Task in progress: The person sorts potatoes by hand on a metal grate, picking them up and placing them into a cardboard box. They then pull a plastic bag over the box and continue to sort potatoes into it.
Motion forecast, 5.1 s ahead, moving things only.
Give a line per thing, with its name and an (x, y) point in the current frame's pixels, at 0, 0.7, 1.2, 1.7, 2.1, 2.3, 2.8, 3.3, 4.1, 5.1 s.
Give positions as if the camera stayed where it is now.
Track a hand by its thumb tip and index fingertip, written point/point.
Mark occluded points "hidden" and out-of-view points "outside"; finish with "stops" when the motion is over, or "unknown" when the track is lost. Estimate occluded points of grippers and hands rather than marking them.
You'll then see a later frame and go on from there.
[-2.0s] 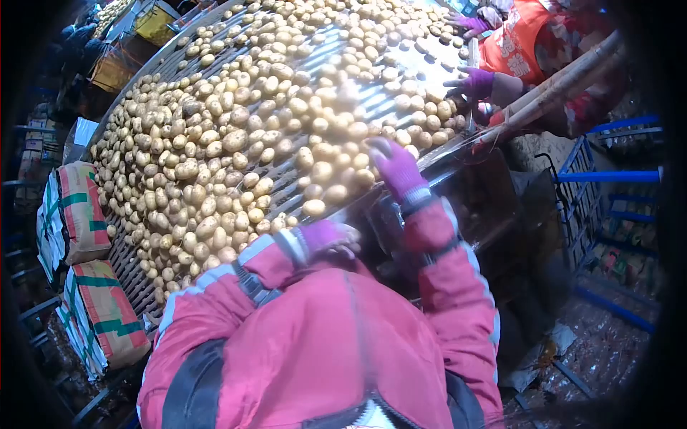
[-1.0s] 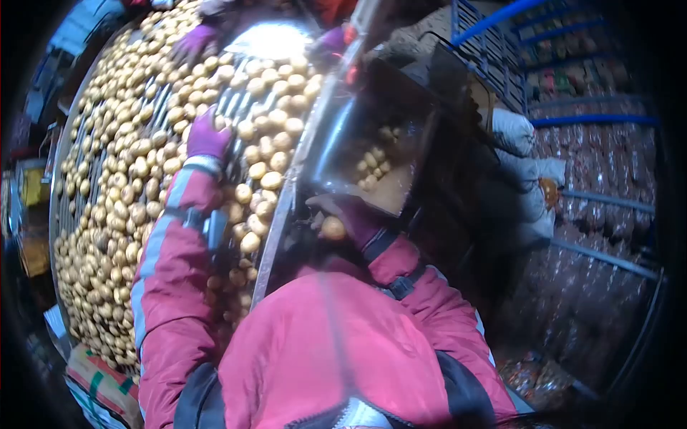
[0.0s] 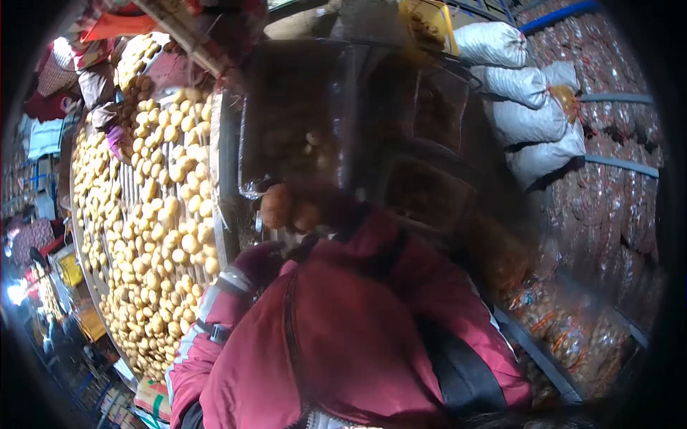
handful of yellow potatoes: (289, 209) (358, 130) hidden hidden hidden hidden hidden hidden hidden hidden
left hand: (281, 260)/(286, 244) (230, 204)/(200, 186) (226, 203)/(201, 183) (218, 205)/(192, 188) (217, 210)/(192, 192) (222, 208)/(198, 191) (221, 202)/(215, 195) (185, 356)/(179, 362) (176, 294)/(160, 286) (152, 272)/(140, 267)
right hand: (292, 213)/(271, 217) (359, 118)/(359, 106) (319, 206)/(303, 203) (356, 187)/(343, 183) (361, 186)/(352, 182) (343, 185)/(332, 180) (255, 233)/(250, 232) (207, 316)/(204, 309) (206, 307)/(200, 297) (192, 255)/(199, 249)

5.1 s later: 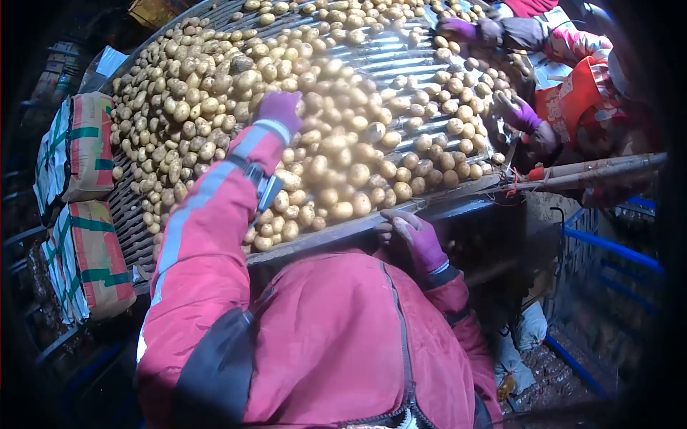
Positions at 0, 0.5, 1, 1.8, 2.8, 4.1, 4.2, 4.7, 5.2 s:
round yellow potato: hidden (355, 217) (359, 228) (322, 254) hidden hidden hidden hidden hidden
pair of oblong potatoes: hidden hidden hidden hidden hidden (278, 211) (277, 228) (274, 239) (275, 243)
left hand: (297, 116)/(298, 96) (255, 202)/(230, 176) (275, 148)/(269, 134) (289, 187)/(291, 164) (316, 123)/(319, 103) (233, 192)/(241, 178) (257, 202)/(259, 184) (214, 228)/(211, 208) (227, 211)/(235, 190)
right hand: (396, 221)/(386, 213) (348, 203)/(337, 194) (353, 206)/(345, 195) (318, 222)/(310, 208) (524, 335)/(524, 334) (276, 214)/(271, 193) (266, 236)/(261, 216) (274, 232)/(266, 225) (282, 221)/(274, 235)

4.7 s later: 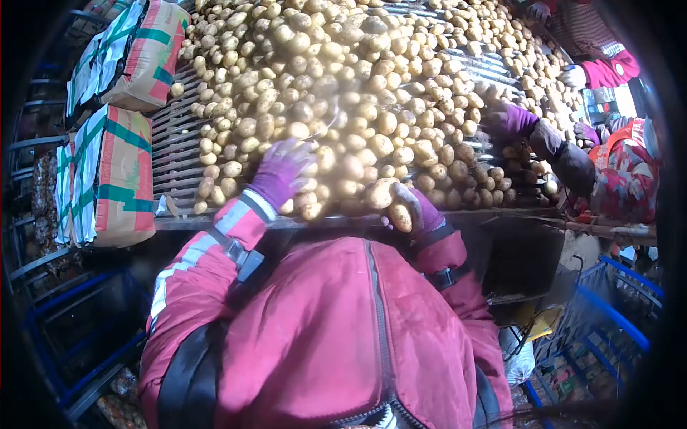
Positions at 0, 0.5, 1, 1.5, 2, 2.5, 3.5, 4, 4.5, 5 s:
pair of oblong potatoes: (390, 205) (396, 208) (422, 216) (494, 312) hidden hidden hidden hidden hidden hidden
round yellow potato: hidden hidden (395, 191) (491, 290) hidden hidden hidden hidden hidden hidden
left hand: (305, 175)/(311, 152) (319, 162)/(338, 143) (388, 206)/(387, 191) (485, 304)/(489, 290) (514, 339)/(518, 338) (382, 116)/(384, 105) (315, 142)/(315, 141) (309, 158)/(307, 151) (301, 202)/(291, 180) (302, 187)/(296, 169)
right hand: (395, 197)/(381, 188) (414, 188)/(395, 200) (437, 203)/(422, 195) (506, 313)/(499, 302) (510, 371)/(511, 362) (503, 275)/(494, 262) (399, 212)/(396, 199) (408, 215)/(397, 202) (460, 142)/(455, 129) (504, 155)/(505, 147)

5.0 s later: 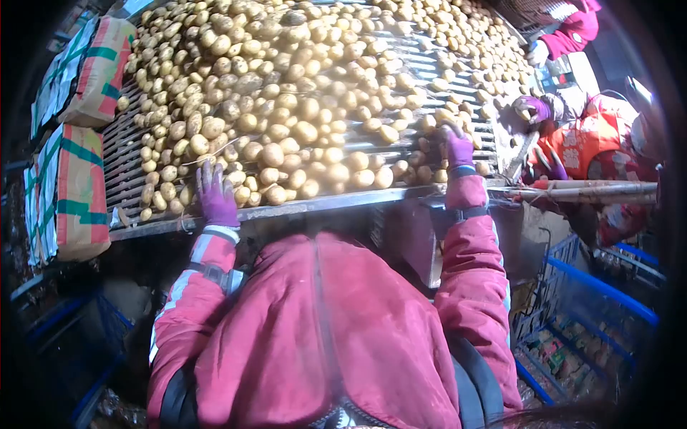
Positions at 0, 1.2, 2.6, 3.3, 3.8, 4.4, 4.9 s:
handful of small potatoes: hidden hidden (386, 194) (402, 196) (400, 199) (450, 216) (459, 266)
left hand: (228, 182)/(220, 166) (286, 160)/(291, 146) (351, 154)/(359, 148) (311, 156)/(311, 145) (336, 159)/(336, 143) (444, 223)/(455, 197) (468, 261)/(479, 247)
right hand: (440, 129)/(441, 120) (441, 145)/(443, 137) (375, 186)/(373, 165) (400, 174)/(384, 174) (390, 187)/(384, 182) (467, 214)/(457, 192) (473, 258)/(466, 249)

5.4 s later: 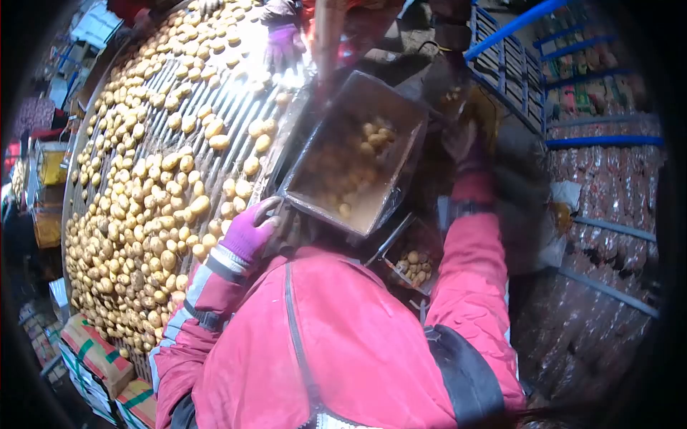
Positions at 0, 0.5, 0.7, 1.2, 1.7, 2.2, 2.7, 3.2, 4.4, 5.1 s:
handful of small potatoes: hidden hidden hidden hidden hidden (223, 257) (216, 253) (210, 249) hidden (207, 245)
left hand: (277, 221)/(277, 201) (169, 264)/(164, 252) (178, 278)/(172, 267) (187, 240)/(179, 228) (208, 266)/(203, 258) (205, 264)/(204, 256) (219, 257)/(214, 249) (169, 250)/(159, 240) (150, 233)/(131, 226) (168, 217)/(152, 204)
right hand: (469, 117)/(451, 113) (231, 210)/(226, 211) (218, 262)/(206, 259) (198, 212)/(204, 215) (206, 208)/(208, 210) (219, 240)/(220, 258) (231, 237)/(229, 248) (202, 246)/(201, 254) (212, 219)/(206, 227) (190, 235)/(195, 241)

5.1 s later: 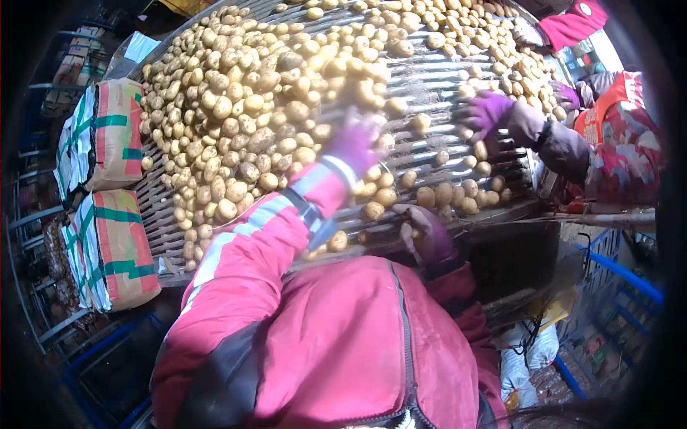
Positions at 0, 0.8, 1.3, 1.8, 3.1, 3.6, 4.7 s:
handful of small potatoes: (414, 233) (412, 231) (417, 233) (417, 233) (429, 229) (457, 233) hidden
left hand: (382, 149)/(380, 121) (360, 165)/(355, 131) (416, 169)/(418, 146) (342, 95)/(341, 92) (388, 137)/(389, 126) (452, 230)/(467, 212) (414, 216)/(420, 190)
right hand: (414, 210)/(397, 208) (413, 209)/(396, 210) (418, 209)/(400, 211) (414, 215)/(400, 211) (434, 207)/(406, 203) (453, 233)/(449, 212) (538, 289)/(535, 273)

